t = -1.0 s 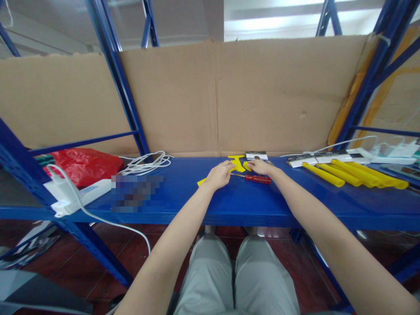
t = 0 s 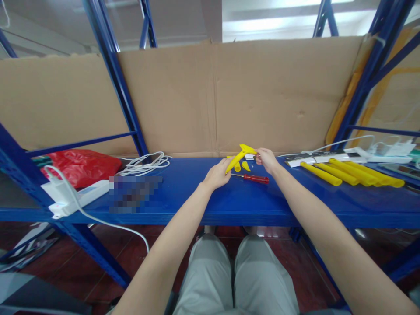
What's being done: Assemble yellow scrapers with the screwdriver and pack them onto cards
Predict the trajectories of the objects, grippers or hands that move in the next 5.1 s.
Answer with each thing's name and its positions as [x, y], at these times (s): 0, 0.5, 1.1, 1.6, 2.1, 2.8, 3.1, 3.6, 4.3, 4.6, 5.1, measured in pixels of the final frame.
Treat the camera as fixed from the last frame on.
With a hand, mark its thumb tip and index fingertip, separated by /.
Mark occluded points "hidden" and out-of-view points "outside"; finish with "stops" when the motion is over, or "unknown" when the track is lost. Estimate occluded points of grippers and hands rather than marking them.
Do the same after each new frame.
yellow T-shaped scraper: [236, 160] [226, 160] [223, 159] [229, 162] [230, 161] [231, 160] stops
left hand: [229, 170]/[236, 157] [227, 164]/[232, 158] [224, 162]/[229, 162] [233, 168]/[234, 166] [239, 166]/[238, 164] [236, 169]/[239, 163] [234, 169]/[238, 163] [235, 169]/[240, 163] [237, 172]/[237, 165] [234, 170]/[236, 168] [233, 166]/[239, 161]
right hand: [253, 149]/[257, 153] [251, 149]/[251, 154] [250, 156]/[249, 159] [253, 158]/[251, 161] [252, 160]/[250, 163] stops

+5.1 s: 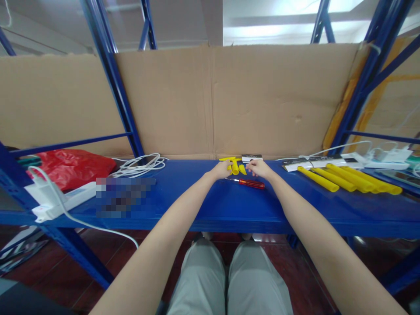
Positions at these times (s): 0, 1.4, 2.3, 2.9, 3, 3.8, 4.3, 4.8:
yellow T-shaped scraper: [317, 179] [315, 178] [260, 139] [224, 166] [224, 167] [219, 169] [217, 170] [216, 167]
black and white packaging card: [296, 165] [296, 165] [251, 133] [215, 159] stops
left hand: [229, 170]/[235, 164] [204, 168]/[211, 162] [210, 163]/[205, 152] [214, 162]/[214, 158] [217, 163]/[218, 160] [206, 157]/[209, 155] [203, 151]/[211, 154] [202, 150]/[213, 155]
right hand: [248, 166]/[248, 169] [311, 179]/[313, 177] [265, 146]/[267, 141] [228, 170]/[226, 164] [226, 171]/[224, 166] [230, 160]/[228, 160] [227, 165]/[227, 164] [227, 164]/[226, 163]

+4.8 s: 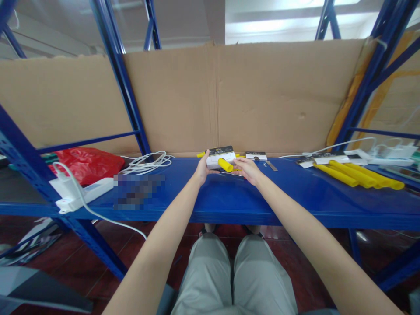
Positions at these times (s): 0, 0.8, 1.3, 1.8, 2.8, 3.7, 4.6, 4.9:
yellow T-shaped scraper: [222, 163] [220, 162] [204, 159] [205, 163] [207, 165] [214, 167] [216, 168] [216, 169]
black and white packaging card: [220, 157] [220, 157] [221, 160] [234, 152] [252, 154] [256, 156] stops
left hand: [208, 147]/[218, 152] [201, 146]/[213, 147] [206, 152]/[203, 152] [204, 154]/[199, 155] [208, 157]/[203, 156] [216, 159]/[212, 157] [220, 158]/[215, 157] [219, 158]/[215, 157]
right hand: [231, 160]/[231, 160] [232, 158]/[233, 160] [231, 157]/[233, 160] [244, 148]/[249, 151] [256, 149]/[259, 148] [262, 155]/[258, 154] [257, 157]/[257, 157] [257, 159]/[256, 158]

